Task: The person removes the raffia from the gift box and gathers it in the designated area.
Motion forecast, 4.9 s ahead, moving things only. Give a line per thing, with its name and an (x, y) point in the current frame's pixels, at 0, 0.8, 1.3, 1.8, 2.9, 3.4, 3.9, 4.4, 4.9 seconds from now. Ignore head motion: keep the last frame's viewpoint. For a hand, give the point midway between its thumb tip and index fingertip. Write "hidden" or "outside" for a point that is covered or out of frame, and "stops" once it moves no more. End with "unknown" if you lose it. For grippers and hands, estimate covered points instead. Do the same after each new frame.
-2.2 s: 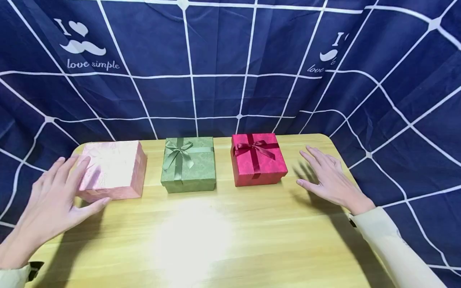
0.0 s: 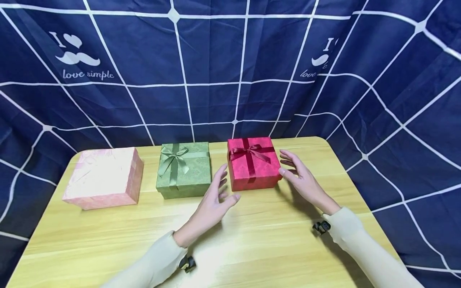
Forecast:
left hand: (240, 179) (243, 158) (241, 154) (241, 152) (242, 150) (241, 148) (240, 145) (237, 140) (234, 138)
right hand: (288, 160) (282, 154) (279, 151) (279, 149) (281, 148) (282, 145) (284, 143) (287, 139) (292, 139)

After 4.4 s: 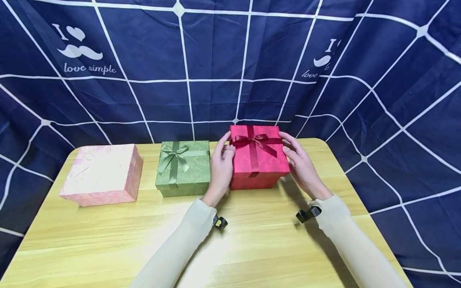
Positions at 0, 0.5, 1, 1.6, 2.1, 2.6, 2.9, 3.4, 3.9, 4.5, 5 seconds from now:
red gift box lid with ribbon: (259, 150) (259, 150) (259, 153) (258, 159) (259, 159) (259, 157) (258, 159) (261, 173) (261, 177) (262, 190) (263, 200)
left hand: (238, 139) (236, 136) (239, 142) (239, 155) (239, 158) (237, 156) (232, 157) (234, 159) (242, 172) (245, 183) (244, 193)
right hand: (288, 139) (293, 140) (290, 146) (291, 152) (295, 165) (292, 162) (289, 163) (296, 159) (294, 170) (295, 180) (294, 191)

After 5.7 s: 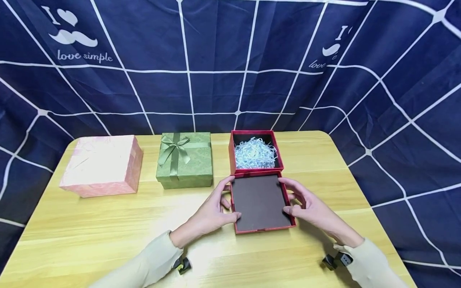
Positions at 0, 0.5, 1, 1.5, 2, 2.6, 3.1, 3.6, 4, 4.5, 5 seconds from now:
light blue raffia bunch: (255, 154) (255, 154) (255, 154) (255, 154) (255, 154) (255, 154) (255, 154) (255, 154) (251, 151) (247, 151) (246, 151)
left hand: (245, 196) (246, 199) (247, 201) (247, 203) (243, 195) (241, 170) (247, 159) (248, 153) stops
right hand: (289, 195) (288, 199) (287, 199) (286, 198) (291, 188) (295, 165) (284, 151) (267, 143) (256, 147) (249, 154) (243, 157)

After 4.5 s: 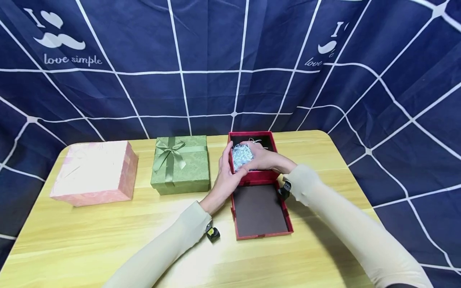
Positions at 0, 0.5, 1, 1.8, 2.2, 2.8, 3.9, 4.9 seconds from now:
light blue raffia bunch: (243, 156) (240, 155) (241, 156) (245, 153) (249, 151) (255, 146) (285, 137) (310, 142)
right hand: (246, 156) (241, 159) (242, 163) (249, 154) (254, 149) (264, 143) (295, 128) (321, 133)

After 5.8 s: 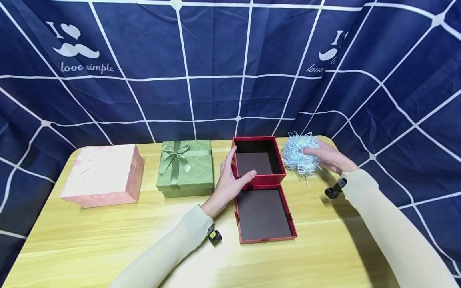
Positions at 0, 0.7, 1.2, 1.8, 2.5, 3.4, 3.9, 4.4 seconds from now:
left hand: (252, 159) (252, 158) (252, 159) (252, 161) (250, 171) (213, 180) (164, 178) (155, 170)
right hand: (308, 148) (312, 145) (315, 147) (321, 148) (323, 154) (302, 162) (284, 163) (255, 162)

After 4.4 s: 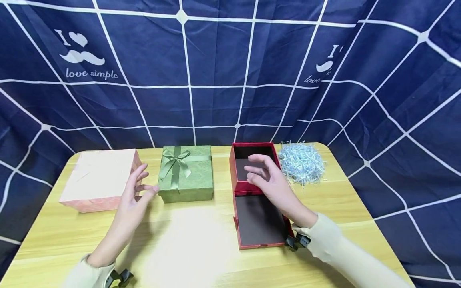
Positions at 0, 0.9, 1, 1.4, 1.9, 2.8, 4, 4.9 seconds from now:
green gift box lid with ribbon: (185, 168) (185, 168) (185, 168) (185, 168) (186, 168) (186, 168) (183, 161) (183, 158)
left hand: (156, 175) (162, 164) (163, 163) (166, 161) (168, 160) (170, 161) (166, 151) (161, 153)
right hand: (255, 167) (219, 167) (217, 166) (214, 163) (212, 160) (212, 159) (212, 150) (216, 149)

